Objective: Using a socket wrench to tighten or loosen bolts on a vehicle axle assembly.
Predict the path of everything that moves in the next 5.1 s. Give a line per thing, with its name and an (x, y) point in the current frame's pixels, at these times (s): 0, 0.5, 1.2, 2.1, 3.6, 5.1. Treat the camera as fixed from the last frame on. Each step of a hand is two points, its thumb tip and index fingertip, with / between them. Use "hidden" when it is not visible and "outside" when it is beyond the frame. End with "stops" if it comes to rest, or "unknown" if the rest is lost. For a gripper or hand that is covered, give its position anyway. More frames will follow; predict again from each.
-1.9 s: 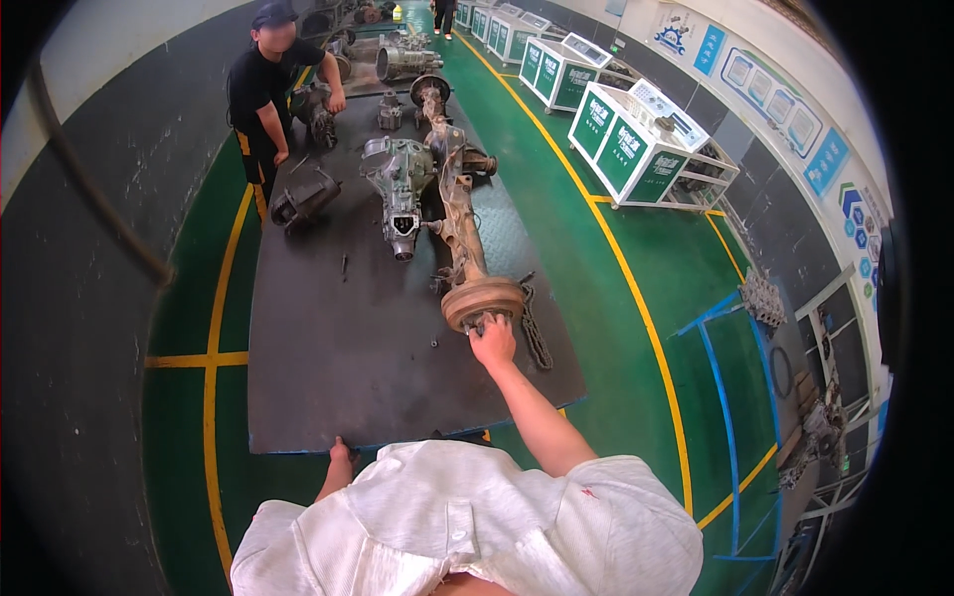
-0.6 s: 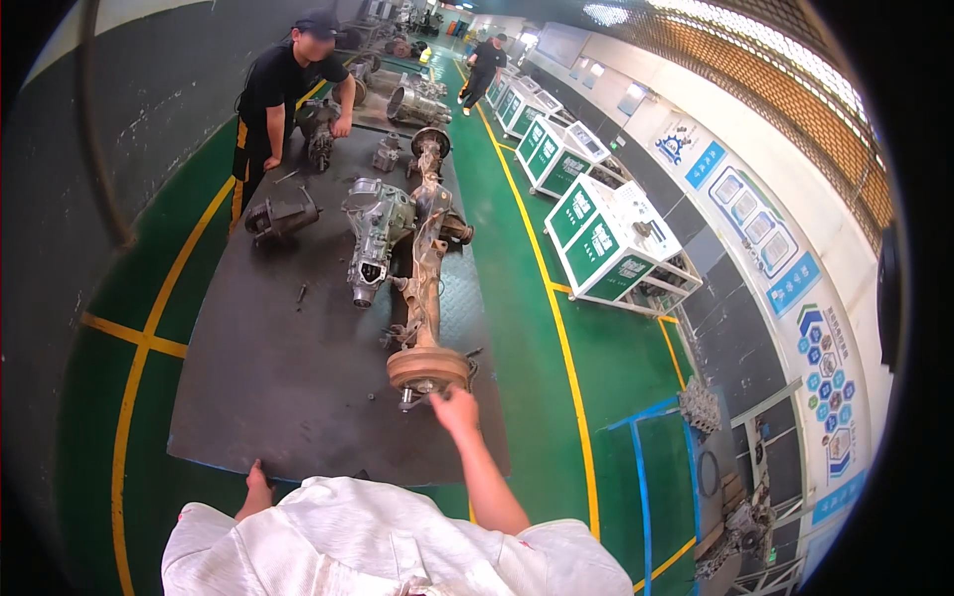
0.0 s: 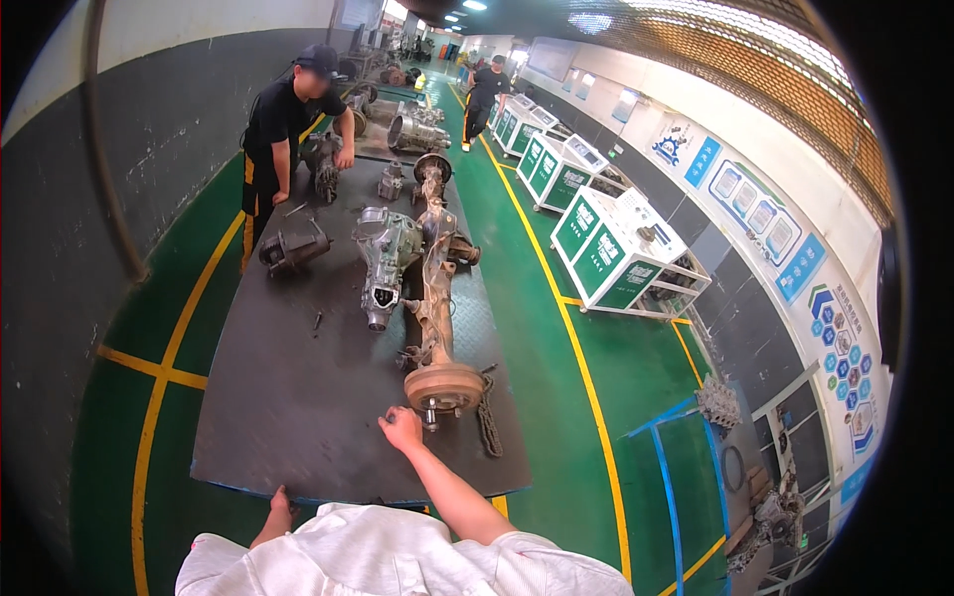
ratchet socket wrench with black handle: (410, 419) (433, 407) (470, 419) (431, 413) (418, 419) (452, 405)
left hand: (282, 484)/(286, 490) (290, 486)/(289, 493) (323, 515)/(314, 515) (327, 539)/(322, 543) (336, 527)/(332, 525) (347, 523)/(326, 525)
right hand: (381, 420)/(389, 419) (419, 407)/(423, 407) (510, 414)/(507, 412) (395, 414)/(398, 410) (409, 429)/(413, 422) (453, 397)/(455, 389)

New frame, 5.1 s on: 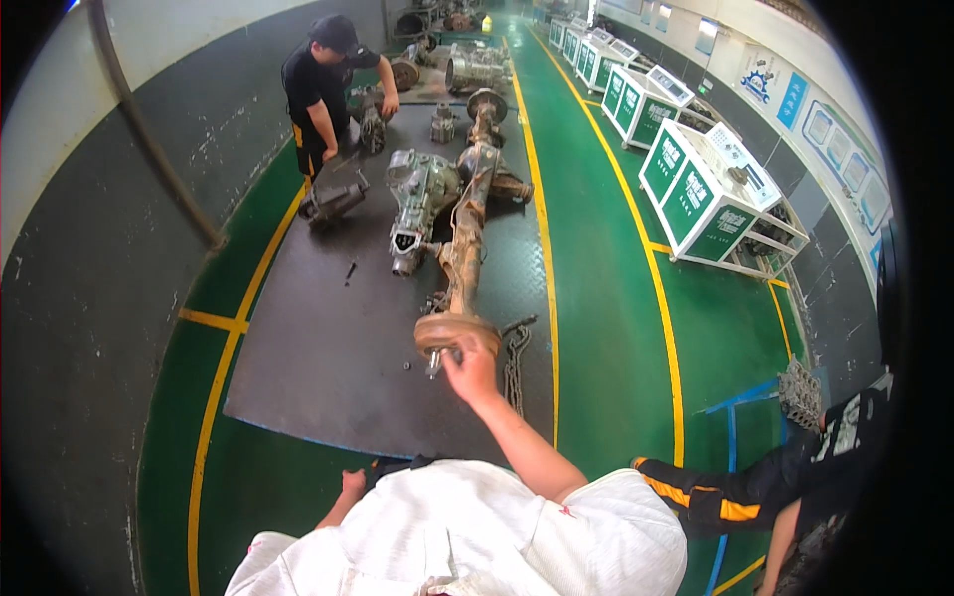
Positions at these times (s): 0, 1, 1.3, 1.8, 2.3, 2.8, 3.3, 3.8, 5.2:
ratchet socket wrench with black handle: (446, 362) (474, 366) (501, 381) (493, 378) (421, 374) (463, 378) (485, 385) (417, 365) (493, 375)
left hand: (365, 469)/(348, 468) (366, 475)/(349, 474) (369, 470)/(356, 469) (361, 480)/(358, 483) (343, 475)/(341, 478) (326, 453)/(323, 453) (291, 431)/(300, 440) (300, 416)/(317, 417) (295, 421)/(302, 421)
right hand: (446, 353)/(452, 344) (502, 364)/(495, 362) (548, 379)/(539, 384) (505, 374)/(518, 377) (414, 374)/(421, 374) (469, 372)/(478, 373) (528, 388)/(527, 393) (409, 358)/(417, 354) (503, 365)/(516, 369)

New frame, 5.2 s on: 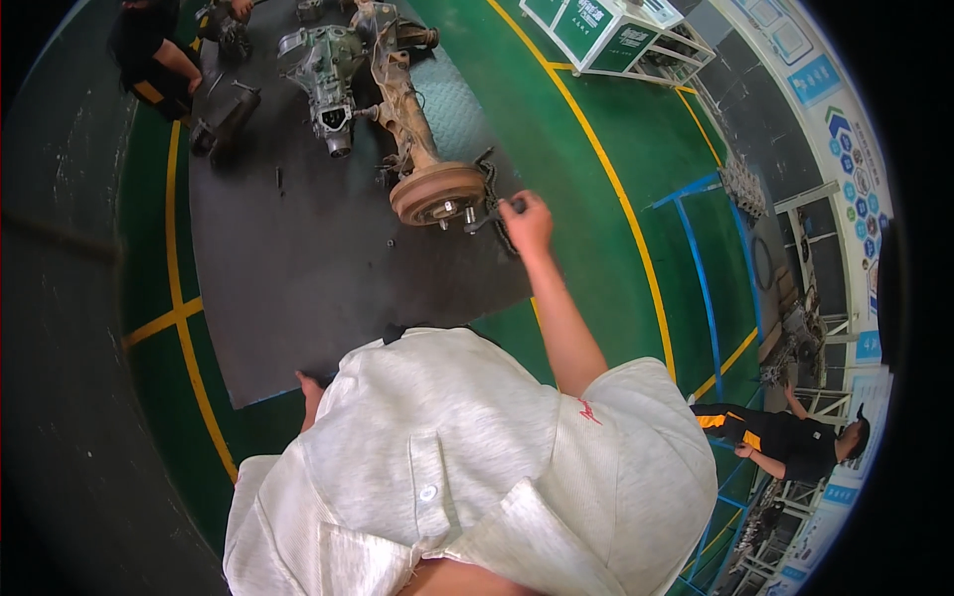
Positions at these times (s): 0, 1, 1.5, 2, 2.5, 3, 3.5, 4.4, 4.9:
ratchet socket wrench with black handle: (496, 215) (464, 234) (476, 239) (453, 218) (398, 246) (502, 213) (513, 218) (436, 246) (475, 233)
left hand: (299, 366)/(303, 362) (320, 370)/(315, 364) (308, 374)/(320, 365) (314, 369)/(321, 365) (317, 370)/(325, 365) (323, 372)/(321, 364) (313, 374)/(319, 372) stops
right hand: (504, 201)/(517, 201) (462, 232)/(468, 224) (515, 234)/(515, 234) (464, 201)/(474, 193) (369, 253)/(373, 243) (531, 198)/(537, 192) (552, 201)/(556, 199) (418, 254)/(421, 248) (511, 222)/(512, 217)

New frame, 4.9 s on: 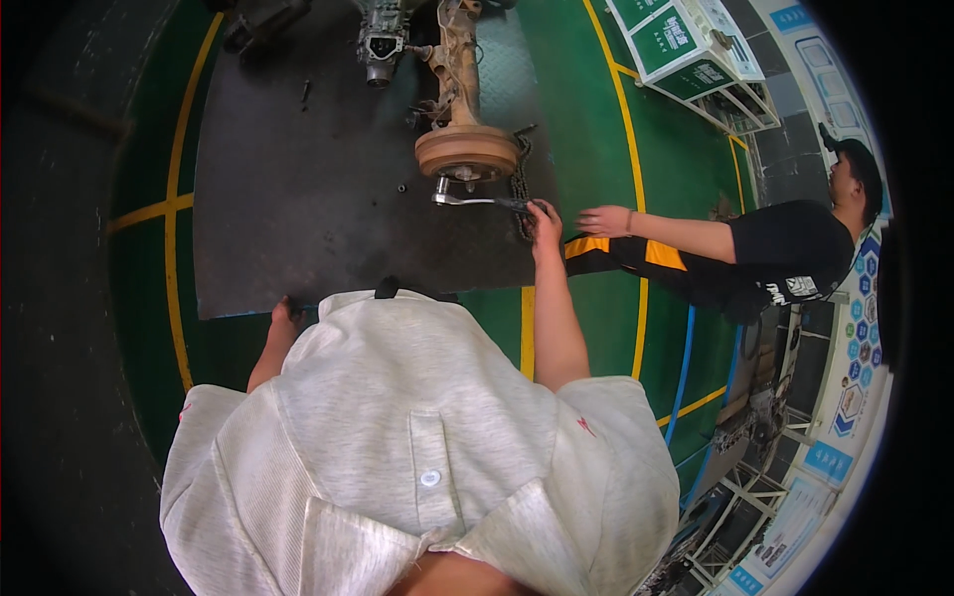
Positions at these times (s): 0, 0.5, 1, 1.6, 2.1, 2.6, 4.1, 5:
ratchet socket wrench with black handle: (490, 203) (509, 195) (408, 192) (533, 194) (519, 197) (418, 196) (523, 185) (477, 182)
right hand: (530, 204)/(533, 199) (545, 190)/(556, 186) (365, 196)/(373, 185) (560, 188)/(563, 185) (544, 187)/(548, 184) (390, 202)/(397, 188) (566, 171)/(569, 168) (471, 184)/(475, 184)

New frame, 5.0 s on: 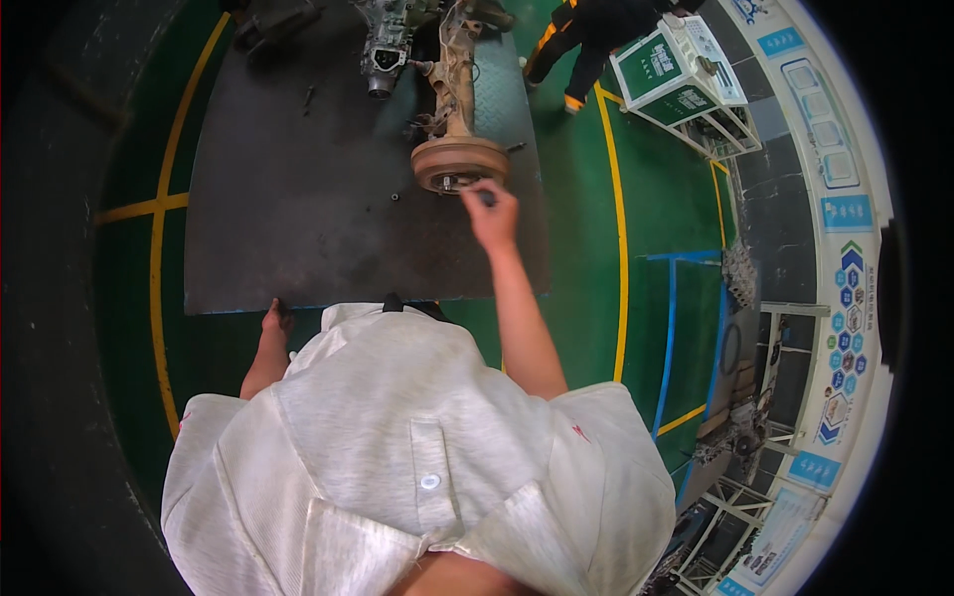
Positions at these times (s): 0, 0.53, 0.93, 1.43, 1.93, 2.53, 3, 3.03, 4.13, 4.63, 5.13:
ratchet socket wrench with black handle: (474, 192) (490, 218) (432, 187) (439, 186) (502, 218) (492, 183) (447, 190) (452, 186) (442, 172) (448, 165) (511, 222)
right hand: (468, 193)/(472, 194) (529, 210)/(530, 210) (410, 185)/(418, 184) (418, 179)/(427, 181) (550, 218)/(545, 220) (477, 178)/(481, 181) (417, 184)/(424, 181) (425, 178)/(432, 177) (424, 168)/(429, 163) (431, 158)/(437, 153) (556, 215)/(548, 217)

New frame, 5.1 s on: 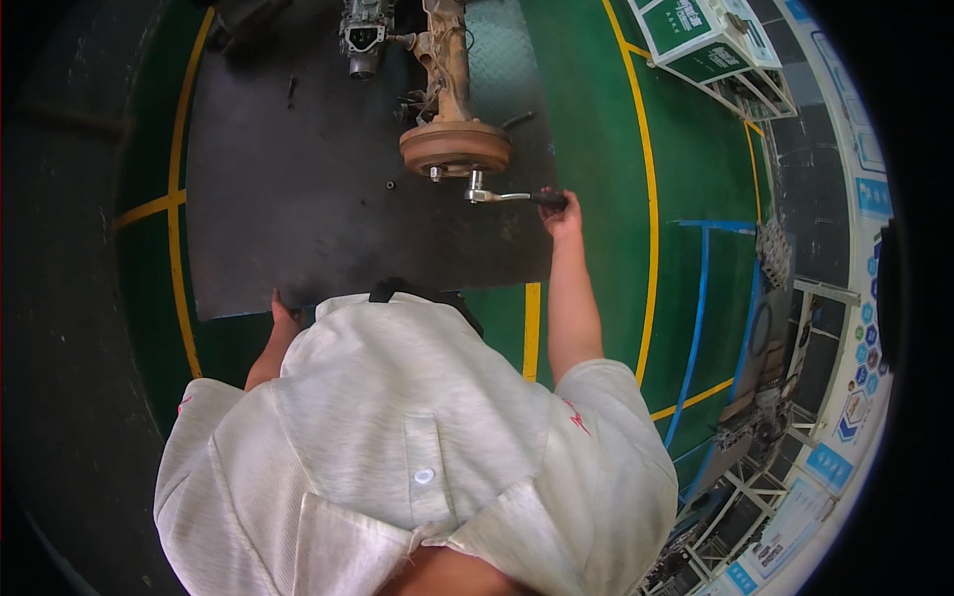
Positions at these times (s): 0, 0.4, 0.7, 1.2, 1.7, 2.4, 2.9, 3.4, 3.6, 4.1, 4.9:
ratchet socket wrench with black handle: (517, 197) (519, 181) (434, 181) (467, 181) (476, 201) (450, 175) (510, 172) (496, 199) (483, 190) (459, 177) (469, 188)
left hand: (275, 288)/(292, 292) (289, 287)/(295, 294) (294, 285)/(300, 295) (291, 287)/(298, 292) (282, 293)/(294, 298) (282, 297)/(297, 292) (305, 310)/(293, 303) (307, 308)/(315, 312) (315, 296)/(331, 299) (322, 313)/(337, 310) (328, 325)/(344, 321)
right hand: (566, 188)/(558, 189) (556, 145)/(561, 147) (405, 167)/(412, 164) (460, 161)/(472, 161) (521, 193)/(519, 197) (451, 152)/(467, 147) (562, 150)/(559, 155) (536, 184)/(537, 197) (506, 169)/(514, 174) (459, 156)/(466, 151) (517, 175)/(518, 181)

